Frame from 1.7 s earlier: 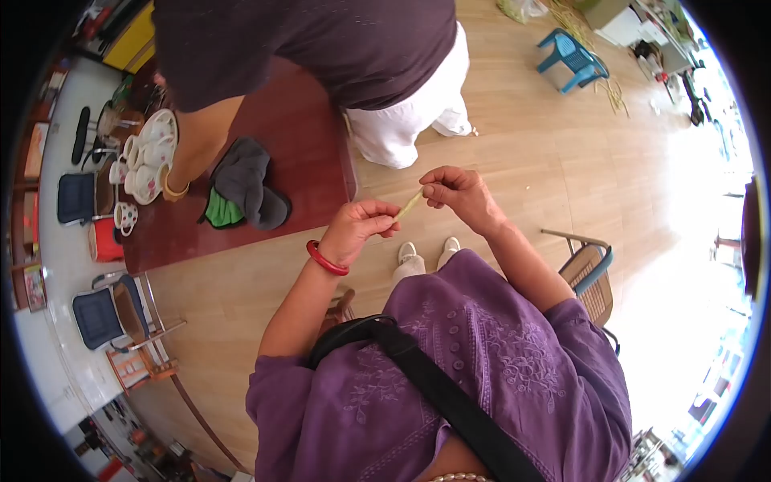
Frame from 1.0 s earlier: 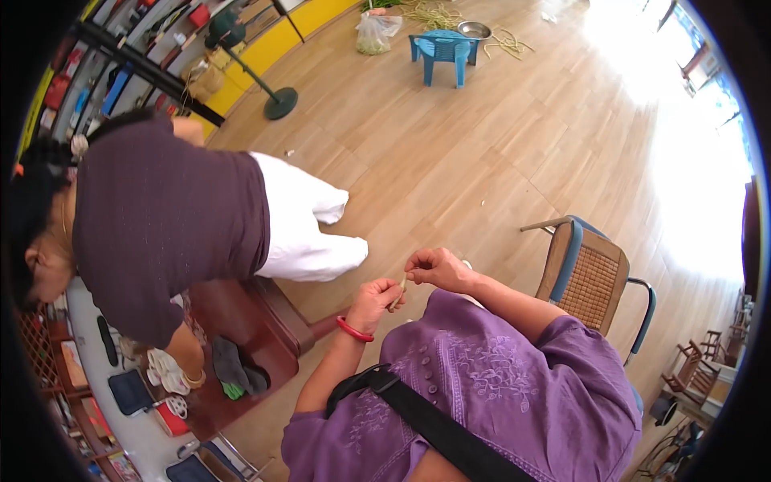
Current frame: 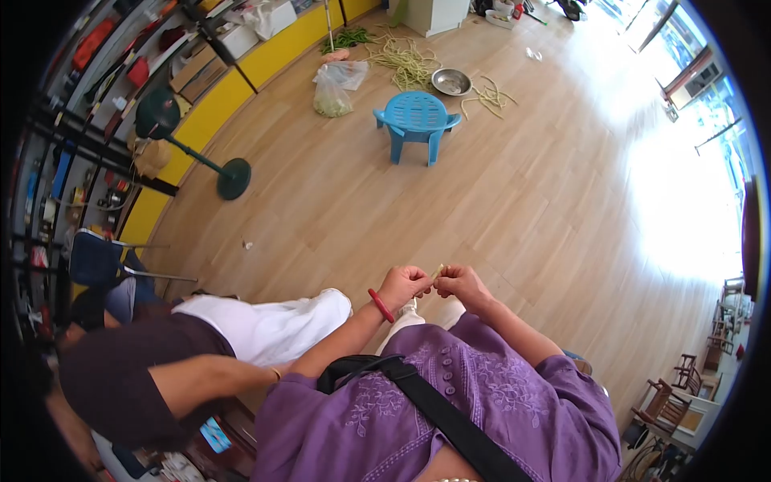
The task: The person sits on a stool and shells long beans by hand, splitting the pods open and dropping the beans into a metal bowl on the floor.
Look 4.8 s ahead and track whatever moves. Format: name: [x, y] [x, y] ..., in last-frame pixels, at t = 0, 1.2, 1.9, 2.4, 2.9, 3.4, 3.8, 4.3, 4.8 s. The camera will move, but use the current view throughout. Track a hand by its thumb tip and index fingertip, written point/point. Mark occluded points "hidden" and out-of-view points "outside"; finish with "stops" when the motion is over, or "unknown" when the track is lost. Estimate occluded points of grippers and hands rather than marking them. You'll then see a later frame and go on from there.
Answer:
blue plastic stool with backrest: [417, 119] [417, 119] [417, 119] [417, 119] [417, 119] [417, 119] [441, 127] [401, 98] [416, 79]
short pale green bean pod piece: [436, 275] [309, 51] [351, 12] outside [433, 8] hidden hidden hidden hidden
left hand: [430, 278]/[429, 283] [308, 53]/[311, 54] [349, 17]/[352, 18] outside [413, 2]/[415, 4] [451, 27]/[452, 29] [438, 49]/[439, 51] [430, 55]/[431, 57] [435, 57]/[437, 60]
right hand: [438, 281]/[437, 284] [313, 46]/[313, 49] [353, 6]/[353, 11] outside [435, 8]/[433, 10] [480, 67]/[481, 72] [450, 108]/[457, 116] [445, 102]/[447, 108] [430, 72]/[429, 76]

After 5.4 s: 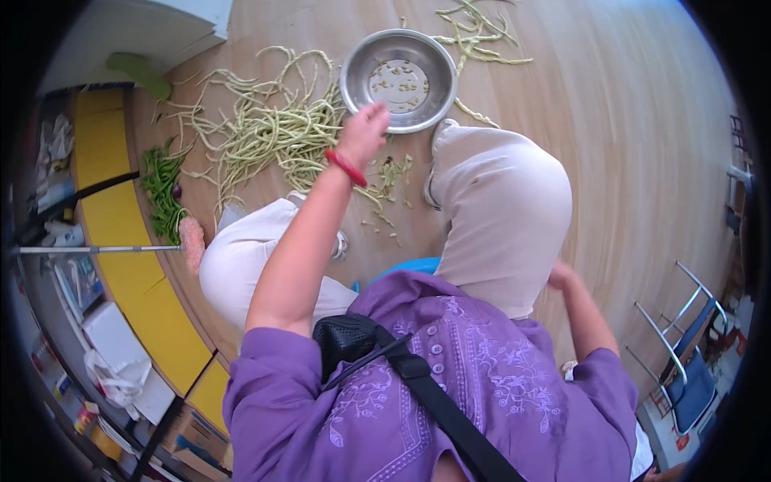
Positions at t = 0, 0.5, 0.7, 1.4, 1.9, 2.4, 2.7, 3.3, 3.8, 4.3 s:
long pale green bean pod: hidden hidden hidden hidden hidden hidden hidden [267, 138] [211, 213] hidden
left hand: [387, 110]/[385, 105] [357, 329]/[372, 321] [335, 278]/[336, 262] [325, 248]/[328, 242] [333, 254]/[338, 247] [330, 289]/[327, 276] [329, 283]/[323, 267] [350, 316]/[347, 299] [378, 402]/[384, 385] [337, 384]/[339, 378]
right hand: [528, 256]/[519, 254] [387, 145]/[396, 140] [403, 236]/[408, 239] [417, 284]/[412, 288] [403, 263]/[403, 263] [369, 105]/[366, 95] [334, 144]/[328, 138] [288, 130]/[286, 130] [236, 203]/[232, 190] [352, 421]/[341, 410]

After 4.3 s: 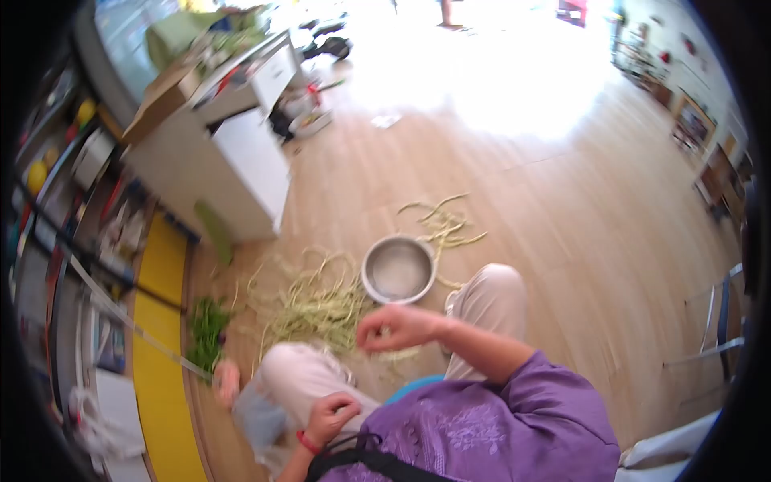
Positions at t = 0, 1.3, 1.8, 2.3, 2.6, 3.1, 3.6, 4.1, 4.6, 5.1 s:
left hand: [358, 408]/[360, 406] [425, 356]/[425, 363] [431, 347]/[431, 353] [411, 345]/[413, 351] [422, 336]/[422, 340] [425, 326]/[425, 334] [405, 323]/[410, 325] [410, 325]/[413, 327] stops
right hand: [369, 348]/[364, 344] [545, 473]/[497, 473] [658, 454]/[614, 465] [528, 452]/[498, 443] [443, 348]/[437, 352] [417, 316]/[422, 316] [409, 309]/[412, 314] [407, 320]/[414, 325] [410, 324]/[415, 329] [414, 321]/[416, 322]

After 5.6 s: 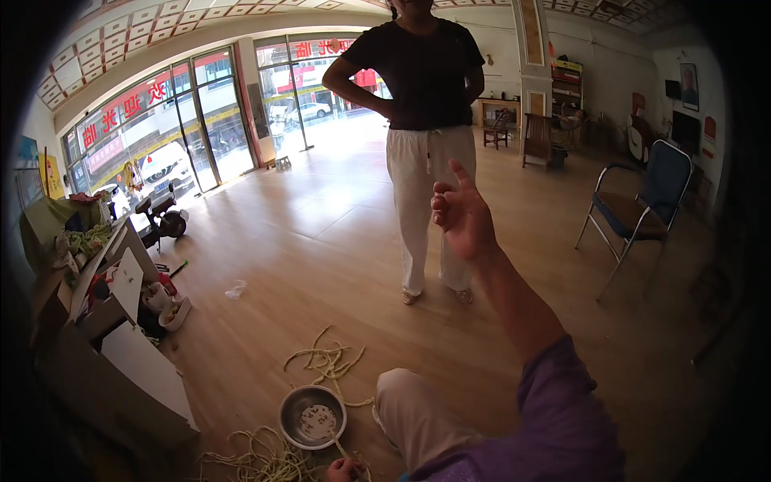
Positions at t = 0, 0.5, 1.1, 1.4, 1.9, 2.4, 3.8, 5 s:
long pale green bean pod: [341, 451] [338, 450] [343, 451] [341, 453] [337, 453] [337, 451] [331, 451] [325, 438]
left hand: [349, 456]/[352, 457] [347, 458]/[354, 463] [348, 459]/[352, 460] [348, 460]/[350, 462] [347, 461]/[352, 465] [343, 458]/[346, 458] [332, 451]/[339, 456] [334, 452]/[338, 454]
right hand: [447, 195]/[449, 166] [384, 411]/[387, 404] [439, 319]/[445, 218] [477, 247]/[497, 144] [453, 334]/[469, 323] [384, 392]/[381, 395] [374, 459]/[369, 455] [374, 467]/[376, 467]

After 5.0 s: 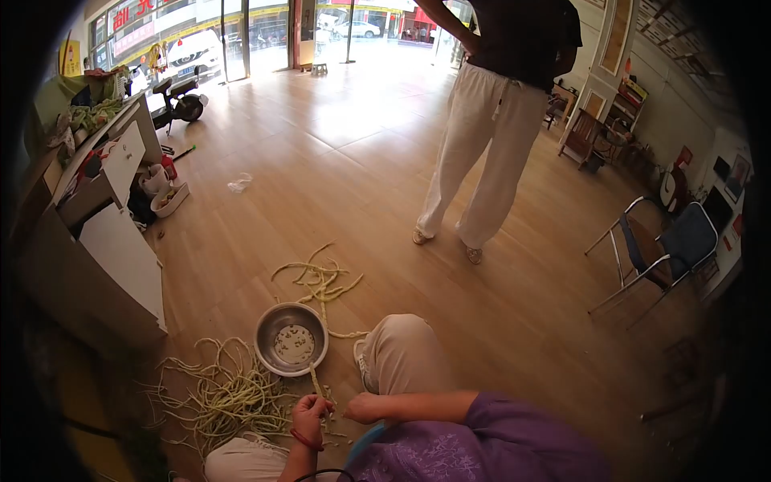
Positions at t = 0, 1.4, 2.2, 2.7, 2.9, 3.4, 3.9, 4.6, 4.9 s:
long pale green bean pod: [316, 381] [326, 384] [334, 373] [331, 368] [326, 363] [318, 369] [320, 368] [318, 348] [309, 371]
left hand: [323, 398]/[326, 402] [329, 392]/[333, 393] [339, 403]/[341, 401] [335, 400]/[340, 403] [335, 400]/[341, 403] [332, 400]/[335, 403] [327, 399]/[334, 403] [320, 394]/[325, 395] [317, 394]/[321, 396]
right hand: [354, 419]/[355, 418] [331, 383]/[329, 383] [330, 369]/[333, 374] [328, 388]/[331, 389] [328, 386]/[332, 388] [327, 396]/[336, 399] [326, 393]/[334, 399] [321, 363]/[322, 367] [317, 382]/[315, 381]

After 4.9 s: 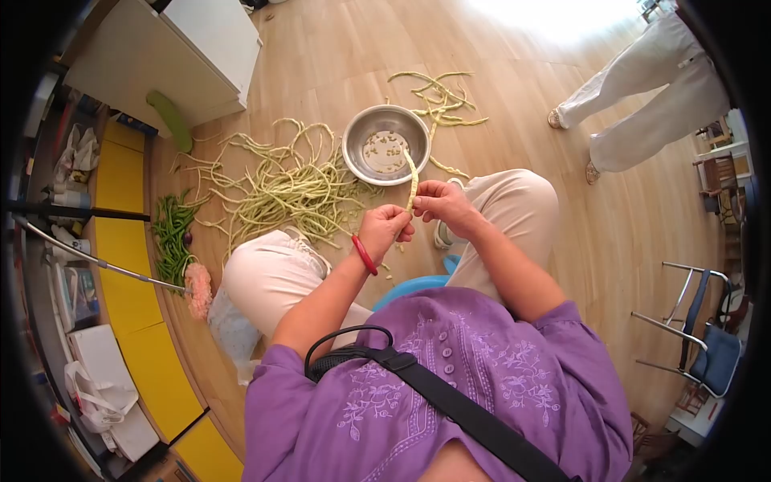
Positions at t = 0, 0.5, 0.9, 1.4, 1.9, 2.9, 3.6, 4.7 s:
long pale green bean pod: [413, 182] [428, 166] [414, 175] [418, 171] [412, 200] [415, 187] hidden [397, 210]
left hand: [409, 212]/[411, 217] [411, 214]/[415, 214] [412, 214]/[415, 217] [408, 219]/[409, 220] [417, 221]/[413, 228] [418, 228]/[417, 224] [419, 231]/[417, 227] [403, 207]/[403, 214]
right hand: [418, 198]/[414, 196] [425, 189]/[423, 187] [417, 203]/[416, 196] [417, 204]/[414, 198] [418, 220]/[416, 218] [417, 209]/[418, 208] unknown

